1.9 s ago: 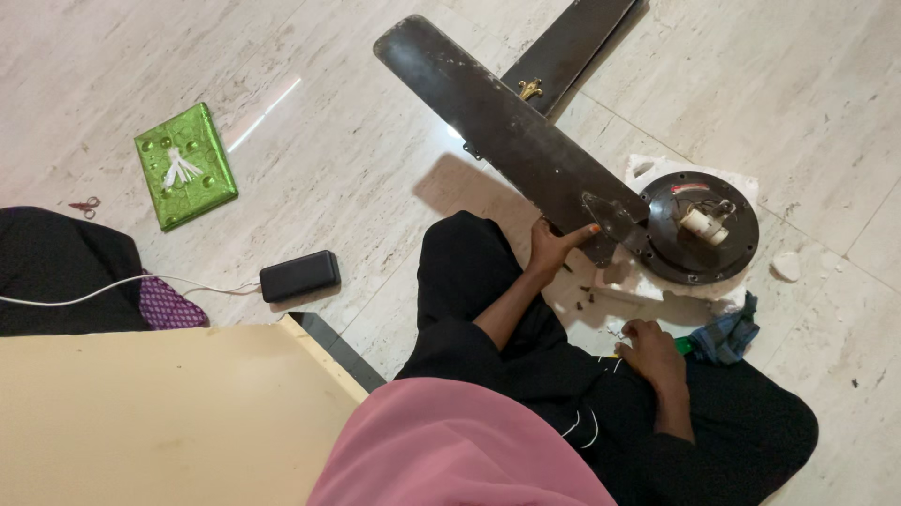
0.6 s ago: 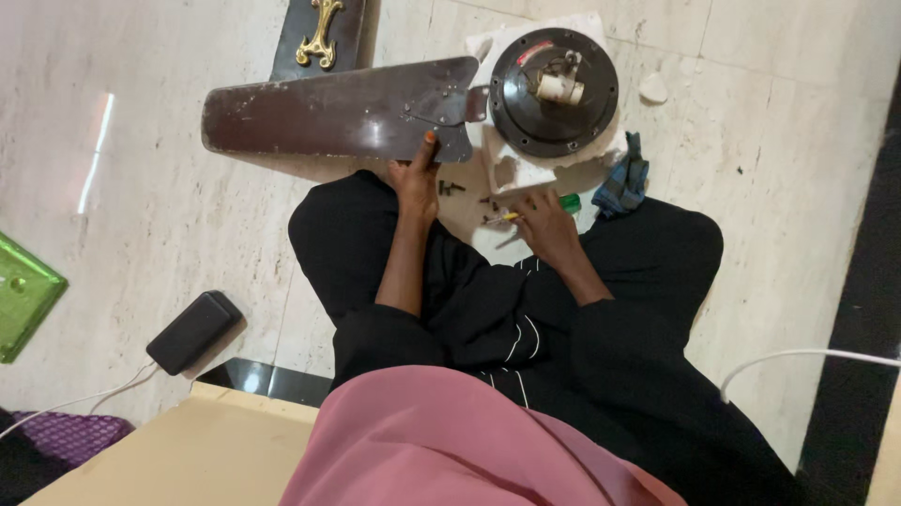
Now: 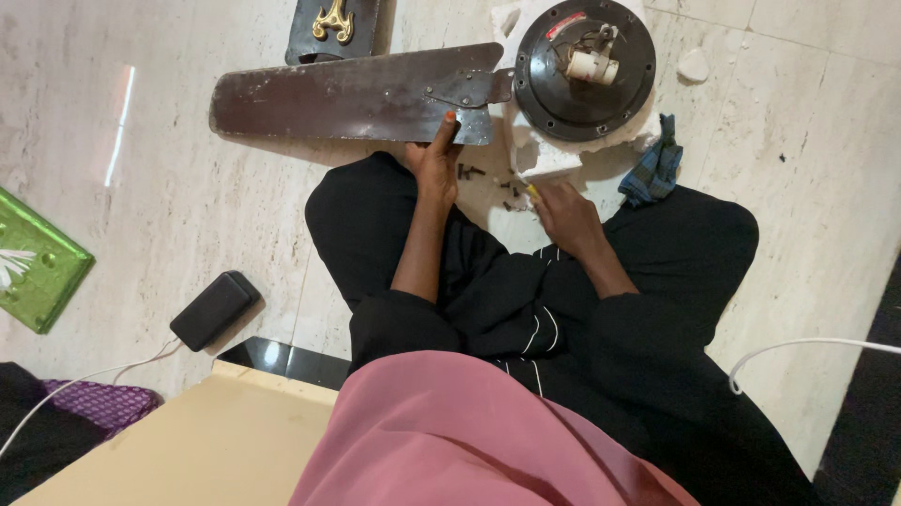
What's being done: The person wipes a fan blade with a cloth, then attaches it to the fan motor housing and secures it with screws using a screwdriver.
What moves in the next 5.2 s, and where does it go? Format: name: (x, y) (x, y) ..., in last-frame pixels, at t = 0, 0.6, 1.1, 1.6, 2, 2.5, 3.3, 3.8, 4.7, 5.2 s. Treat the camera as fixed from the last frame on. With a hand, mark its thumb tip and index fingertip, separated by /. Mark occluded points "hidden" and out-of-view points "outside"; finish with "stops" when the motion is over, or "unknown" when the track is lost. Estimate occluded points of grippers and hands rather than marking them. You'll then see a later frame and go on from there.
dark brown fan blade with chipped edges: (359, 98) (359, 94) (330, 117) (315, 95) (319, 95) stops
green-handled screwdriver: (538, 197) (534, 246) stops
small dark screw: hidden hidden (506, 198) (542, 169) (522, 50) (515, 66) (516, 68) (509, 71) (515, 58) (509, 63)
left hand: (450, 121)/(429, 114) (447, 123)/(428, 112) (458, 124)/(440, 118) (468, 118)/(447, 108) (468, 114)/(454, 109) (470, 115)/(454, 109) (475, 114)/(457, 105) (473, 115)/(464, 109) (477, 114)/(469, 112) (479, 114)/(476, 118)
right hand: (535, 204)/(536, 187) (517, 221)/(500, 209) (506, 226)/(501, 216) (538, 177)/(544, 167) (525, 51)/(524, 44) (520, 62)/(516, 61) (519, 69)/(521, 66) (512, 72)/(524, 65) (514, 48)/(517, 48) (518, 65)/(510, 60)

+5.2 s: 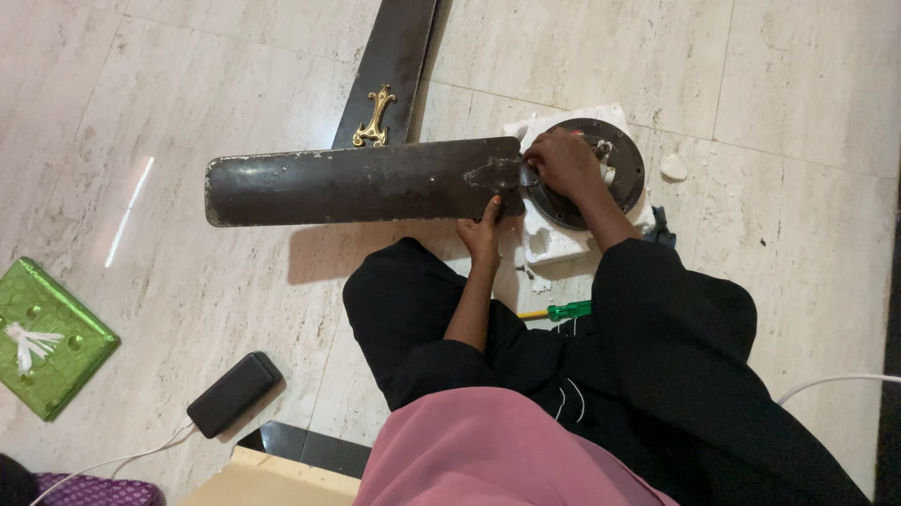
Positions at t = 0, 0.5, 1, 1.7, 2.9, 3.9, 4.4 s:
right hand: (533, 159)/(525, 155) (521, 145)/(523, 142) (526, 122)/(525, 120) (539, 147)/(533, 142) (537, 160)/(532, 152) (525, 166)/(540, 156) (532, 171)/(535, 158)

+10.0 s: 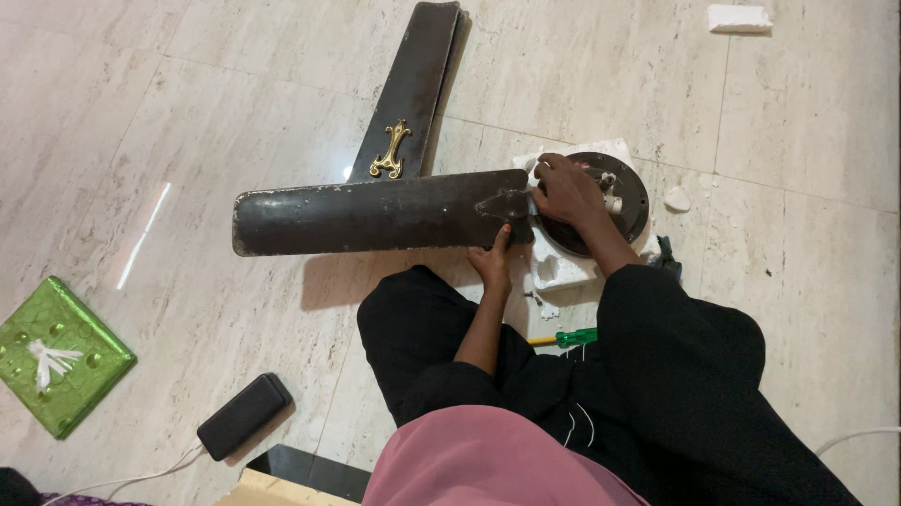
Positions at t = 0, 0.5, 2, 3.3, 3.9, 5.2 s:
dark brown fan blade with chipped edges: (383, 214) (386, 214) (423, 223) (399, 221) stops
green-handled screwdriver: (565, 339) (565, 339) (568, 328) (589, 186) (589, 186) (565, 163)
right hand: (536, 191)/(541, 181) (536, 193)/(545, 187) (582, 345)/(583, 328) (591, 186)/(605, 175) (592, 182)/(608, 174) (547, 149)/(563, 152)

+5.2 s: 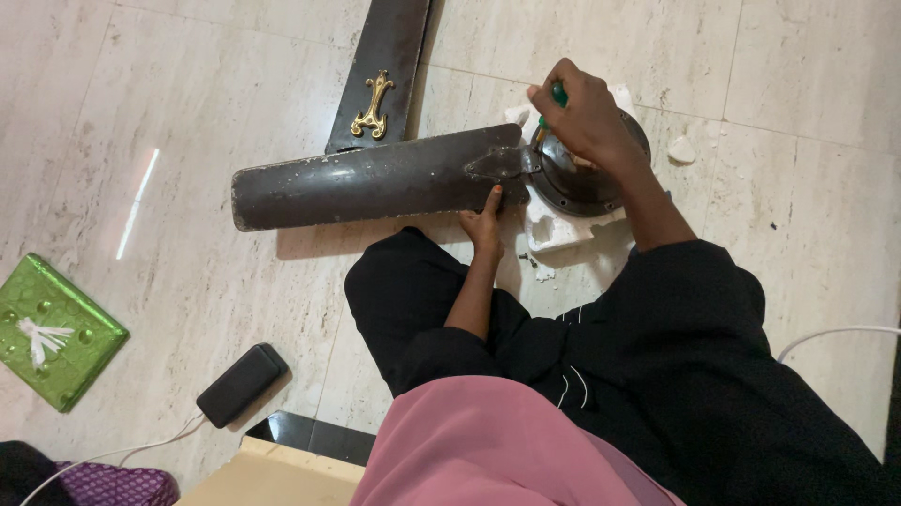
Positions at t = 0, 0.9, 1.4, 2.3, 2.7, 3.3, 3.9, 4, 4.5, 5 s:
dark brown fan blade with chipped edges: (381, 180) (393, 189) (401, 192) (413, 171) (413, 171) (413, 171) (390, 184) stops
green-handled screwdriver: (552, 107) (551, 121) (547, 136) (548, 132) (542, 126) (573, 135) (561, 128) (562, 129) (564, 134) (546, 140)
left hand: (500, 189)/(492, 188) (503, 192)/(493, 190) (494, 199)/(491, 204) (544, 144)/(549, 92) (557, 158)/(541, 96) (480, 172)/(418, 166) (450, 202)/(434, 199) stops
right hand: (531, 91)/(550, 94) (519, 101)/(543, 98) (547, 101)/(539, 128) (528, 129)/(541, 119) (513, 118)/(551, 123) (554, 127)/(556, 116) (536, 109)/(559, 98) (535, 112)/(557, 120) (577, 110)/(568, 118) (541, 114)/(557, 104)

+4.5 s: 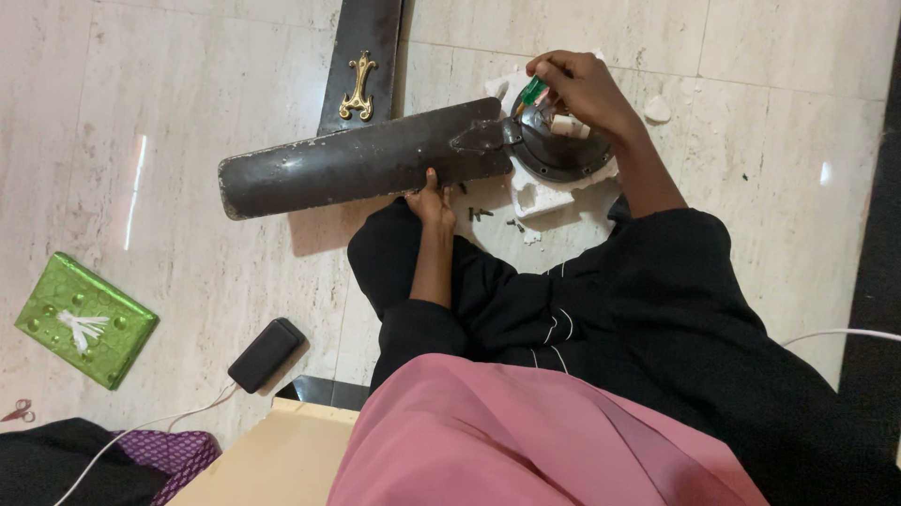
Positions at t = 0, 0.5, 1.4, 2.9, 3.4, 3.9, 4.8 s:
dark brown fan blade with chipped edges: (366, 160) (367, 162) (366, 164) (362, 165) (357, 167) (344, 171) (344, 171)
green-handled screwdriver: (529, 94) (514, 101) (524, 103) (510, 102) (504, 98) (494, 95) (492, 97)
left hand: (434, 173)/(417, 170) (435, 171)/(420, 169) (434, 172)/(419, 169) (426, 172)/(417, 169) (433, 180)/(406, 193) (522, 129)/(506, 105) (525, 105)/(498, 92)
right hand: (539, 68)/(533, 76) (506, 75)/(521, 63) (519, 56)/(522, 95) (506, 78)/(508, 82) (500, 66)/(506, 97) (479, 74)/(477, 94) (489, 68)/(482, 82)

